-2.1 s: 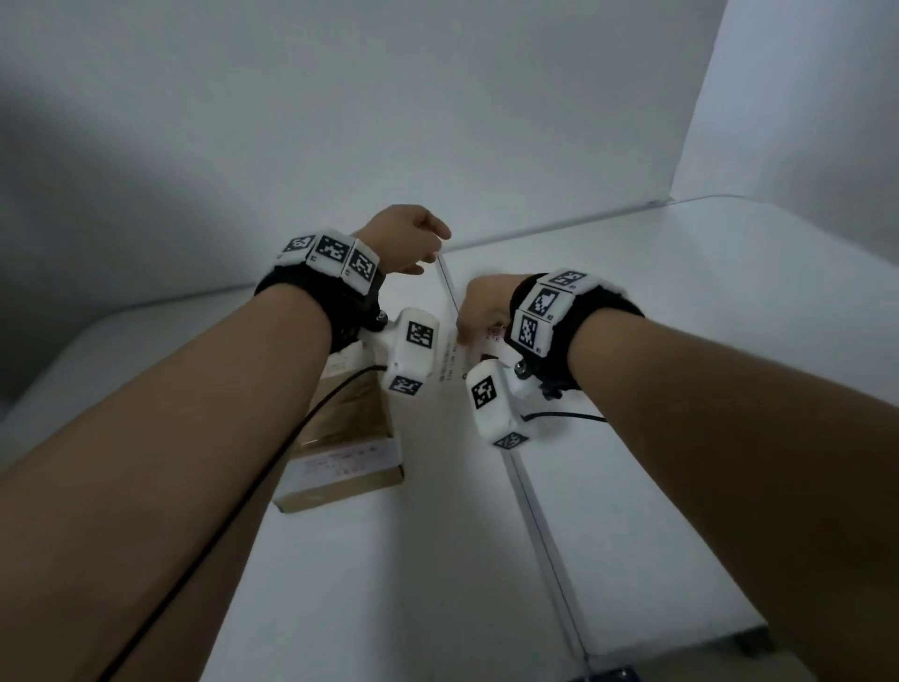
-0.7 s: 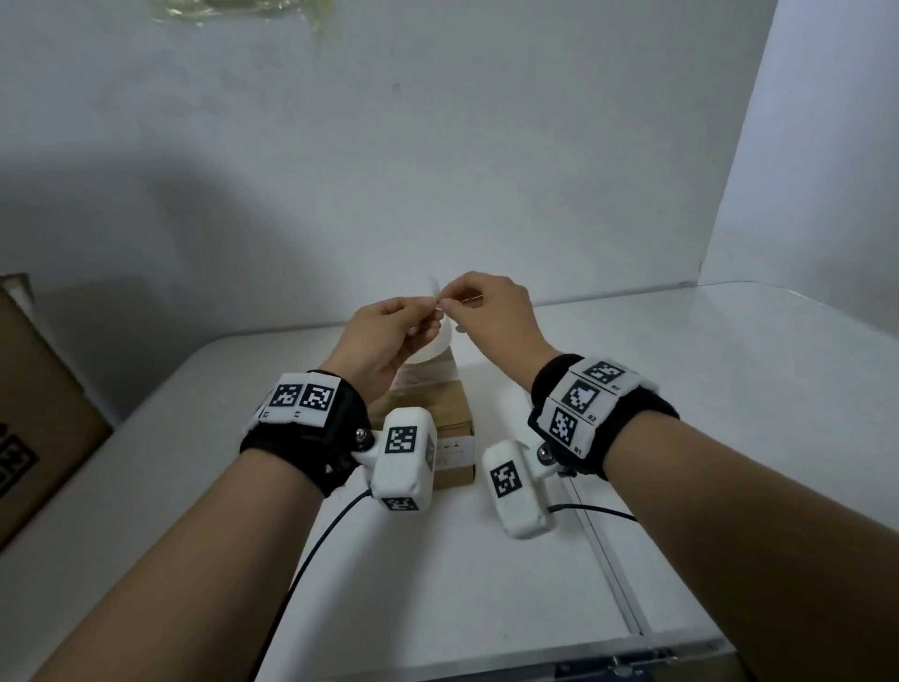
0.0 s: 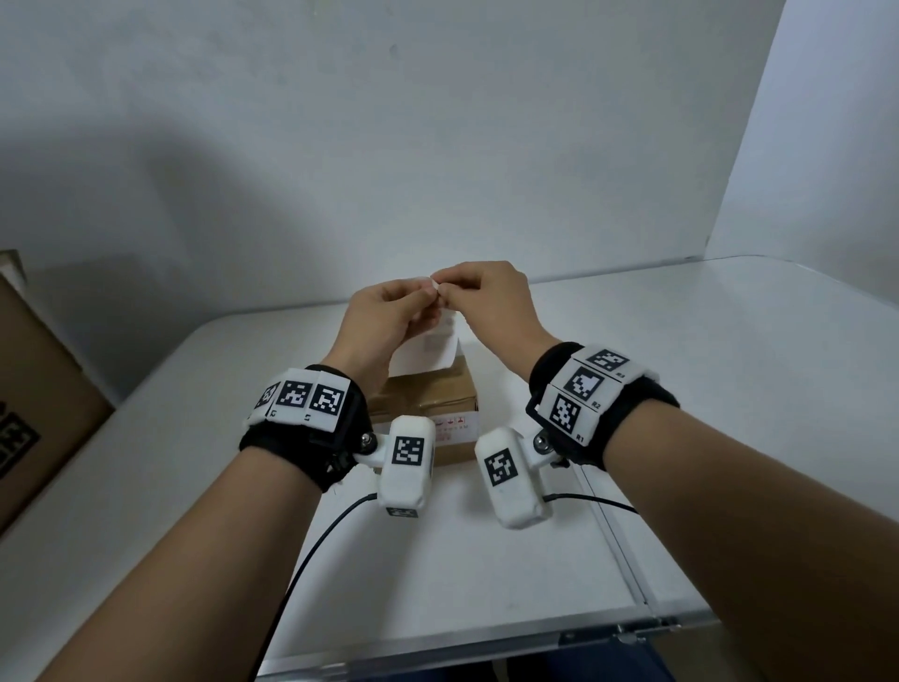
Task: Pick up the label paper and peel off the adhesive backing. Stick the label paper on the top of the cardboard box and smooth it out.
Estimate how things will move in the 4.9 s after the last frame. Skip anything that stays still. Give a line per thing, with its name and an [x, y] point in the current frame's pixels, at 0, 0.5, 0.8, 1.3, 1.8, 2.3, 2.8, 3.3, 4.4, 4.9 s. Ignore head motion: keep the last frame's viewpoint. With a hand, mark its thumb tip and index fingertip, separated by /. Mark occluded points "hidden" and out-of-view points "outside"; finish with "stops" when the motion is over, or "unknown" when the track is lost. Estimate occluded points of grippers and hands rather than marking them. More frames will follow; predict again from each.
white printed shipping label: [427, 337] [433, 340] [427, 343] [444, 294] [433, 305] [429, 305] [416, 307] [420, 297] [422, 266] [426, 311]
white label backing paper: [427, 340] [432, 343] [425, 346] [416, 330] [405, 307] [369, 297] [310, 313] [343, 423] stops
left hand: [432, 293]/[441, 292] [427, 283]/[437, 292] [427, 289]/[437, 300] [400, 290]/[410, 292] [384, 300]/[386, 287] [373, 304]/[348, 283] [323, 326]/[283, 293] [286, 340]/[283, 302] [408, 265]/[408, 266] [405, 296]/[394, 294]
right hand: [445, 287]/[435, 275] [439, 283]/[435, 281] [437, 286]/[434, 287] [466, 279]/[463, 280] [457, 302]/[445, 285] [463, 319]/[443, 290] [475, 320]/[457, 288] [464, 315]/[451, 282] [489, 236]/[485, 233] [455, 267]/[444, 278]

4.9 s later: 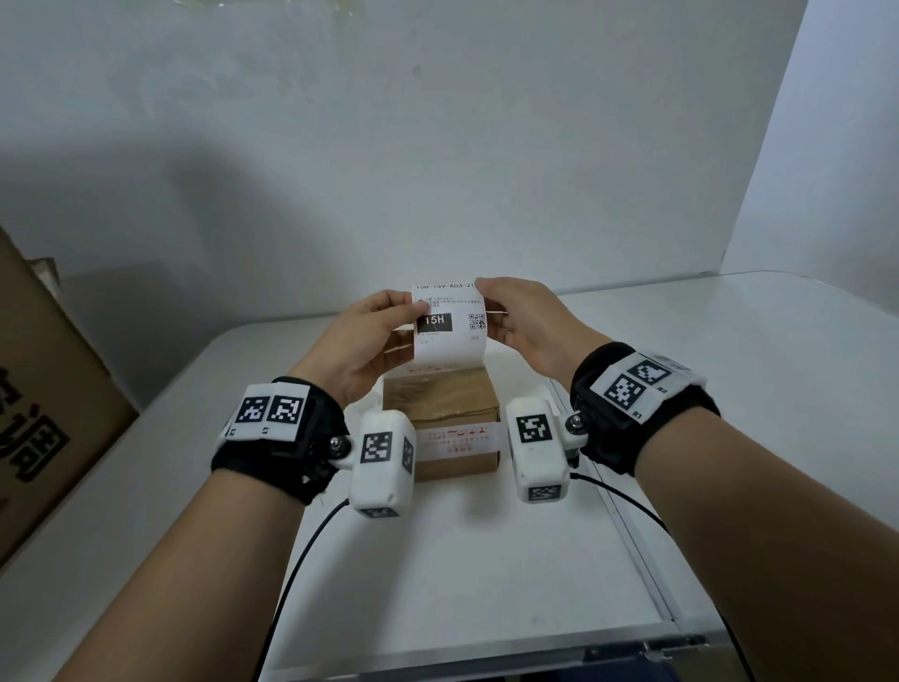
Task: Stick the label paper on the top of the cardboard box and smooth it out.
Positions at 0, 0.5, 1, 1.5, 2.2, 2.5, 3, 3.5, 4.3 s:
white printed shipping label: [449, 322] [436, 334] [439, 359] [438, 364] [440, 367] stops
left hand: [430, 306]/[419, 305] [414, 330]/[407, 325] [416, 350]/[406, 340] [413, 357]/[419, 351] [414, 356]/[425, 352] [414, 357]/[426, 355] [400, 351]/[412, 344] [399, 362]/[396, 342] [397, 361]/[394, 341]
right hand: [479, 279]/[467, 290] [460, 308]/[464, 284] [461, 335]/[445, 326] [456, 330]/[448, 327] [466, 346]/[451, 335] [468, 348]/[453, 339] [464, 342]/[454, 340] [446, 339]/[424, 366] [459, 335]/[445, 334]

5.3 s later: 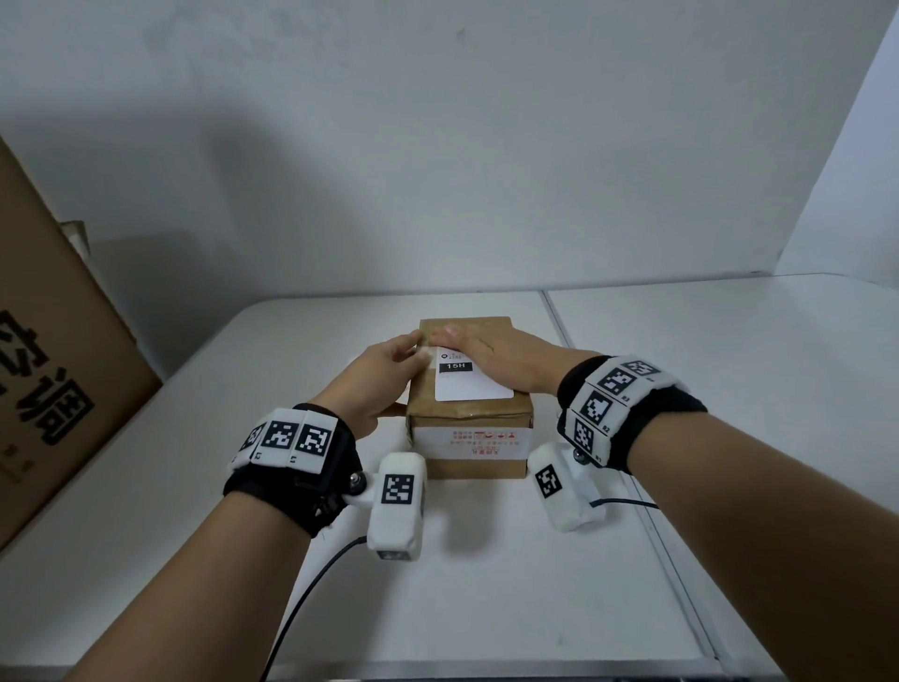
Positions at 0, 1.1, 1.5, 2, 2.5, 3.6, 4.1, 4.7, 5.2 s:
white printed shipping label: [471, 368] [474, 360] [484, 347] [488, 345] [496, 337] [497, 325] [500, 333] stops
small taped cardboard box: [471, 399] [476, 393] [492, 382] [494, 382] [506, 374] [498, 369] [501, 373] stops
left hand: [426, 351]/[422, 330] [425, 343]/[428, 327] [475, 376]/[455, 336] [475, 411]/[448, 333] [491, 396]/[456, 330] [484, 390]/[452, 330] [481, 390]/[455, 331] [475, 390]/[454, 331] [492, 399]/[459, 333]
right hand: [451, 331]/[436, 333] [487, 329]/[463, 332] [513, 329]/[483, 329] [517, 344]/[493, 335] [529, 361]/[515, 342] [476, 363]/[480, 331] [479, 377]/[473, 351] [490, 367]/[489, 370] [511, 365]/[527, 400]

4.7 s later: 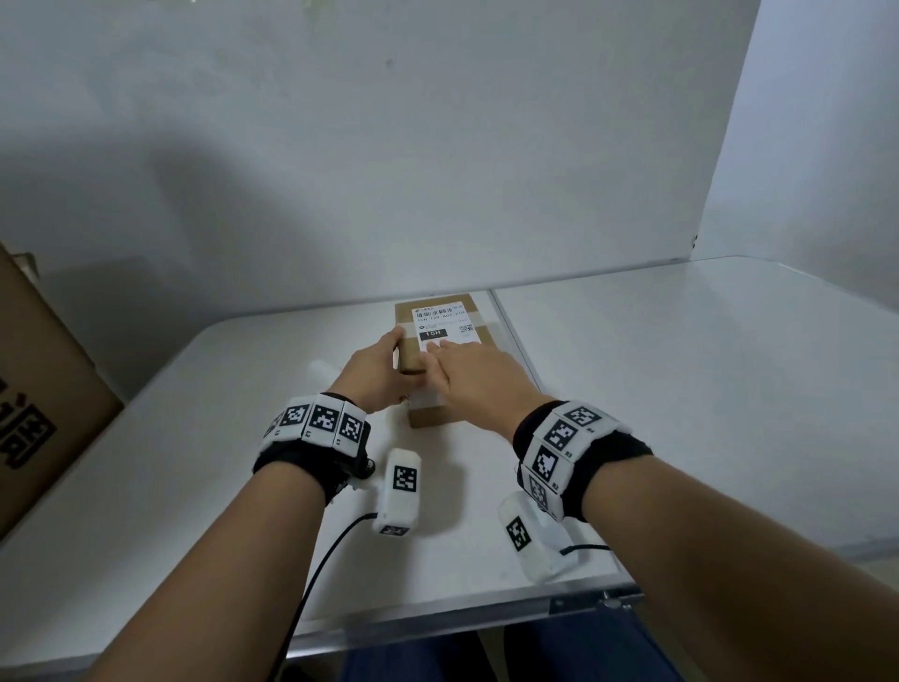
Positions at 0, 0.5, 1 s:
right hand: [429, 353]/[433, 358] [447, 350]/[466, 380] [487, 322]/[509, 366]

